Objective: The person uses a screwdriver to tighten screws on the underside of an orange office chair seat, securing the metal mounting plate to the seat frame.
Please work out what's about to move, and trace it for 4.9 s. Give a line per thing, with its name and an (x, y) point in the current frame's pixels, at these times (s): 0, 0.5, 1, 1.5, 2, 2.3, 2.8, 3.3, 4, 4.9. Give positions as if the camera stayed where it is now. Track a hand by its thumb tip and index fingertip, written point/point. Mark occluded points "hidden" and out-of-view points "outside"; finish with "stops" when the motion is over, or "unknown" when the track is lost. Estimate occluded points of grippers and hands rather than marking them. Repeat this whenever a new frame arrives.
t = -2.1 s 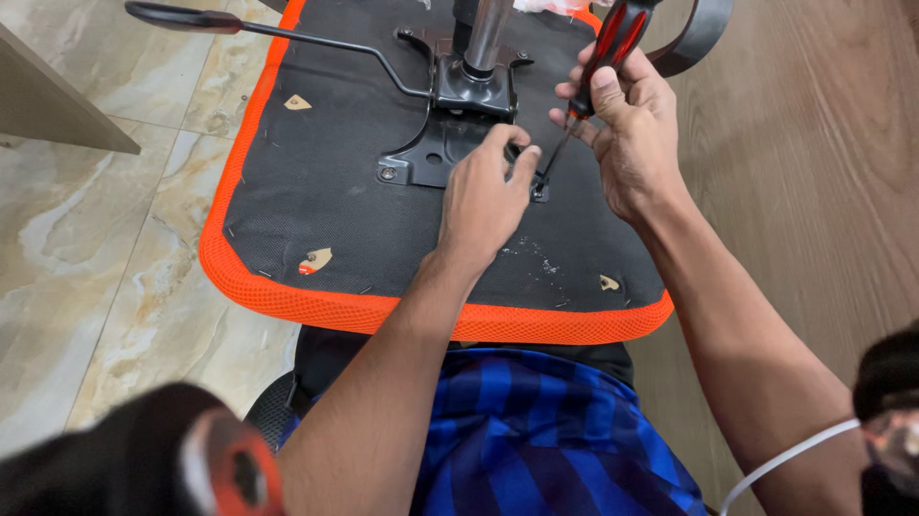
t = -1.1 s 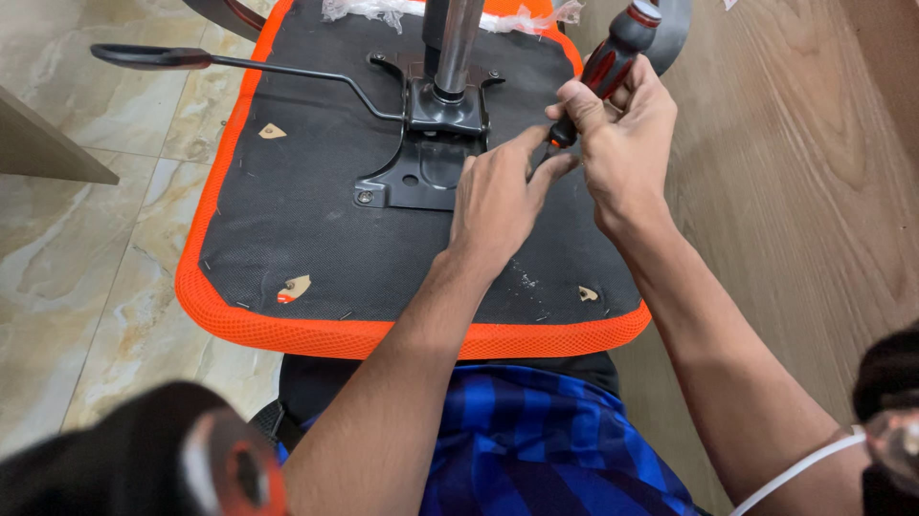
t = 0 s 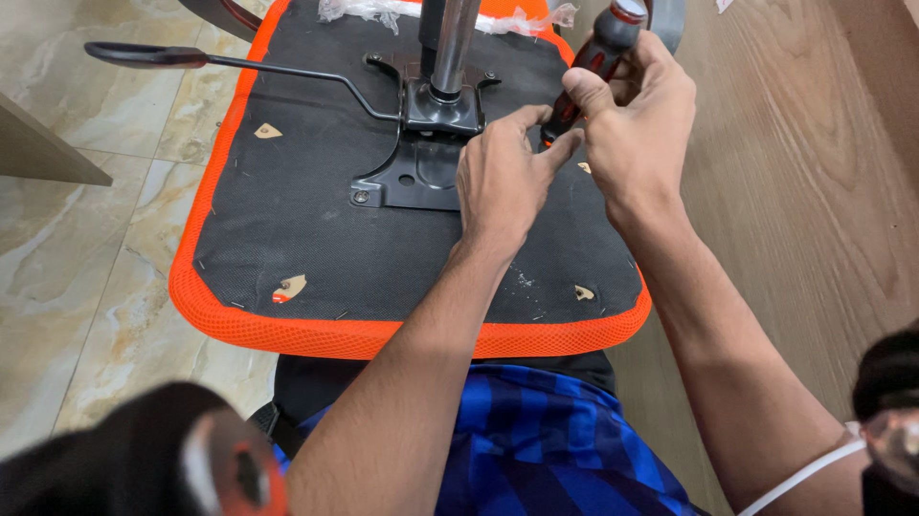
red and black screwdriver: (580, 86) (583, 81) (574, 82) (582, 77) (575, 73) (566, 73) (578, 71) (576, 75) (594, 79) (577, 75)
left hand: (579, 141)/(546, 119) (573, 142)/(552, 115) (572, 127)/(567, 106) (570, 138)/(548, 114) (563, 134)/(558, 116) (567, 131)/(529, 131) (569, 138)/(539, 128) (568, 136)/(555, 118) (579, 135)/(549, 116) (569, 136)/(548, 114)
right hand: (573, 73)/(588, 51) (569, 73)/(585, 40) (590, 70)/(581, 30) (588, 77)/(591, 52) (589, 80)/(572, 53) (540, 87)/(547, 73) (553, 86)/(557, 63) (572, 87)/(563, 65) (573, 94)/(580, 81) (571, 92)/(565, 62)

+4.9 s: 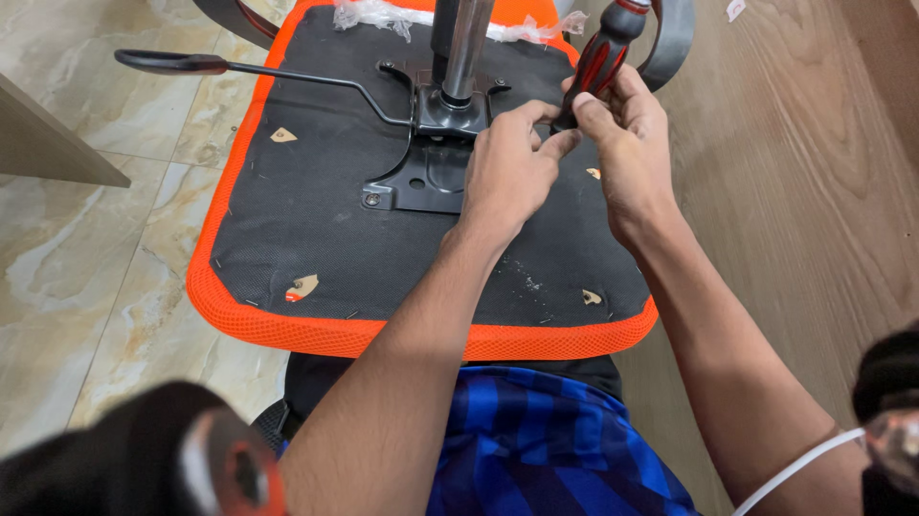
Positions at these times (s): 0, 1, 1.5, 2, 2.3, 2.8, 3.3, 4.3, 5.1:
left hand: (577, 142)/(557, 120) (579, 144)/(561, 128) (583, 139)/(561, 122) (584, 135)/(560, 121) (590, 127)/(560, 93) (594, 131)/(561, 99) (588, 127)/(562, 95) (584, 133)/(563, 108) (588, 143)/(567, 124)

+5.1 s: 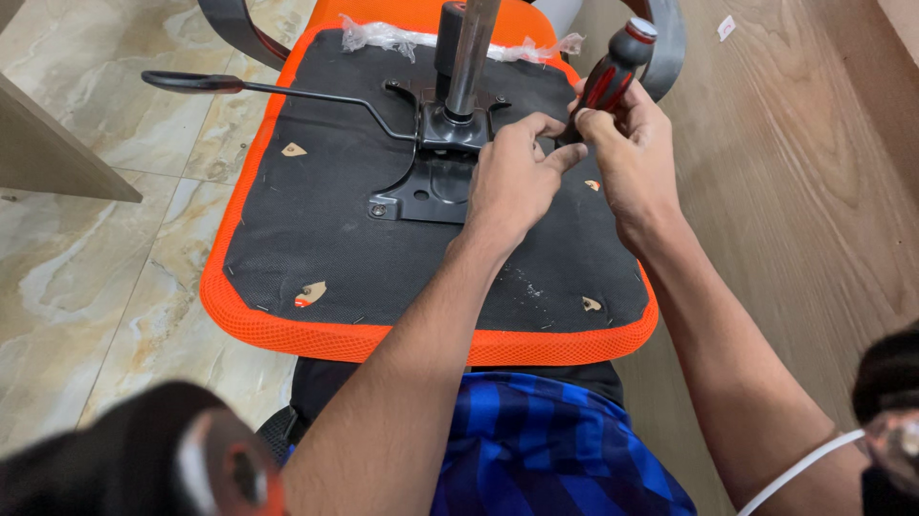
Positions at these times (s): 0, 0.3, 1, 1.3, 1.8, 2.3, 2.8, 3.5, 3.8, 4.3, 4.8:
red and black screwdriver: (592, 100) (584, 96) (579, 90) (573, 90) (586, 94) (580, 97) (574, 110) (578, 105) (580, 100) stops
left hand: (581, 157)/(561, 139) (581, 152)/(551, 128) (571, 147)/(555, 131) (577, 144)/(549, 118) (580, 145)/(567, 124) (563, 140)/(555, 130) (570, 153)/(563, 126) (575, 154)/(550, 142) (576, 140)/(566, 120) (578, 136)/(561, 123) (585, 131)/(558, 104)
right hand: (587, 116)/(581, 94) (573, 111)/(578, 96) (569, 106)/(570, 82) (571, 108)/(571, 72) (583, 115)/(581, 69) (582, 118)/(577, 94) (581, 114)/(580, 82) (560, 117)/(572, 85) (575, 117)/(581, 76) stops

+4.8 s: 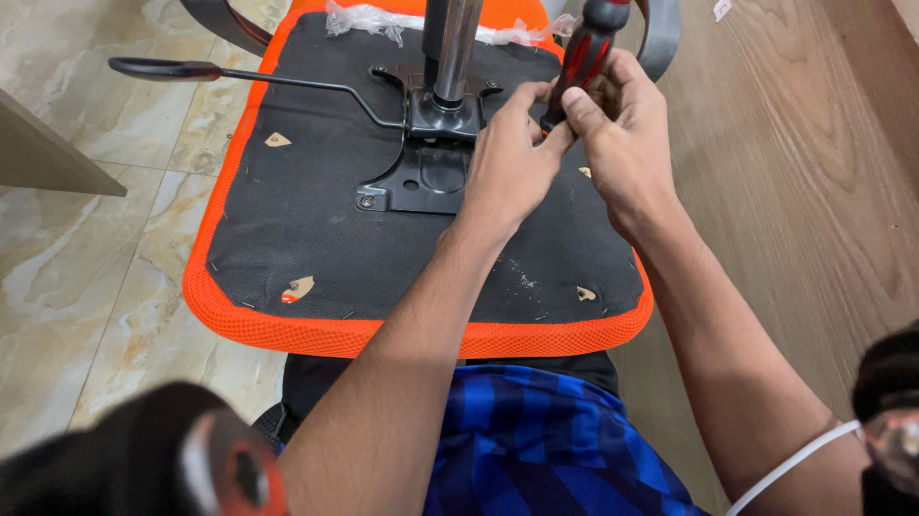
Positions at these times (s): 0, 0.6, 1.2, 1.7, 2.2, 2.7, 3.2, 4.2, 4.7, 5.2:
red and black screwdriver: (570, 82) (584, 81) (581, 82) (587, 79) (584, 82) (575, 84) (573, 86) (478, 79) (434, 114) (463, 141)
small metal screw: hidden hidden hidden hidden hidden hidden hidden (511, 209) (496, 213) (564, 179)
left hand: (580, 119)/(552, 91) (579, 128)/(572, 105) (574, 127)/(567, 109) (580, 110)/(570, 86) (598, 109)/(580, 79) (583, 128)/(544, 115) (577, 132)/(539, 127) (499, 76)/(484, 103) (451, 121)/(450, 138) (477, 156)/(472, 168)
right hand: (572, 97)/(569, 63) (583, 93)/(585, 55) (582, 101)/(580, 62) (583, 94)/(585, 60) (577, 95)/(584, 59) (568, 97)/(570, 70) (551, 103)/(558, 84) (566, 149)/(562, 140) (500, 215)/(513, 209) (570, 178)/(582, 168)

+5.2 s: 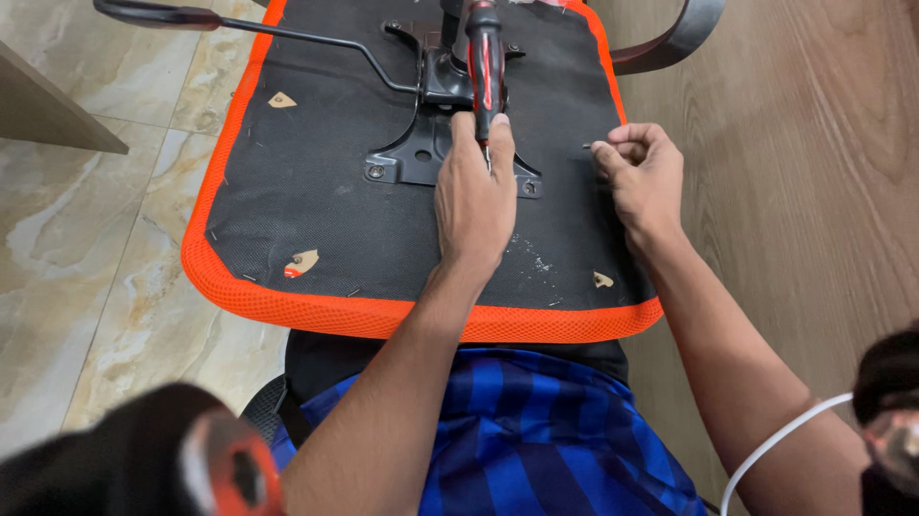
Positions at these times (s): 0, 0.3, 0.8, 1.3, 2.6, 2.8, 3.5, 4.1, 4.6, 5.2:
red and black screwdriver: (487, 100) (530, 106) (583, 106) (581, 107) (568, 123) (566, 118) stops
small metal screw: (590, 146) (598, 150) (597, 146) (595, 142) (611, 141) (614, 139) (611, 143) hidden hidden hidden
left hand: (502, 117)/(495, 131) (545, 126)/(530, 141) (597, 128)/(572, 145) (590, 134)/(576, 143) (582, 146)/(564, 154) stops
right hand: (597, 145)/(611, 136) (606, 151)/(618, 145) (595, 148)/(596, 146) (609, 146)/(616, 135) (620, 134)/(627, 126) (623, 134)/(625, 129) (615, 142)/(624, 124) (602, 136)/(629, 142) (608, 137)/(622, 144) (611, 138)/(615, 134)

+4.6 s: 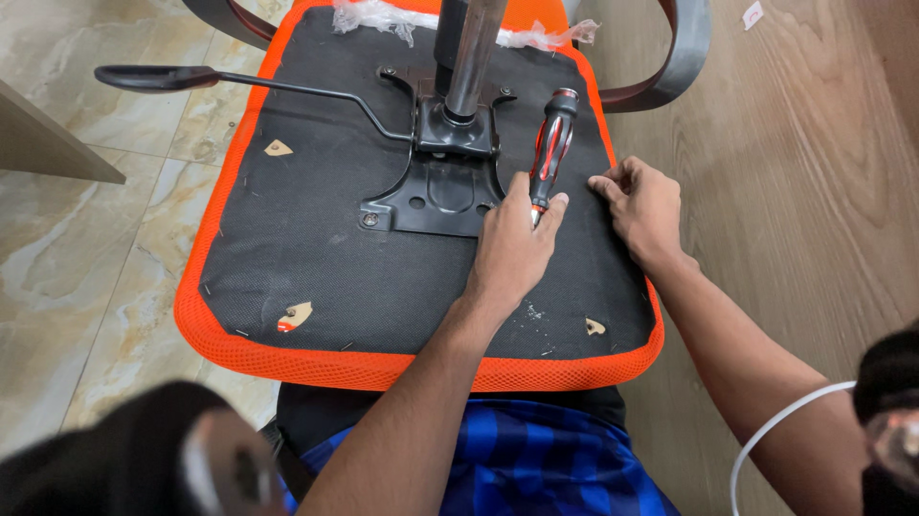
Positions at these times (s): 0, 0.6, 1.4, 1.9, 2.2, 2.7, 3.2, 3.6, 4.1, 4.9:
right hand: (594, 183)/(608, 188) (596, 183)/(601, 179) (587, 182)/(615, 190) (588, 180)/(614, 168) (591, 183)/(612, 193) stops

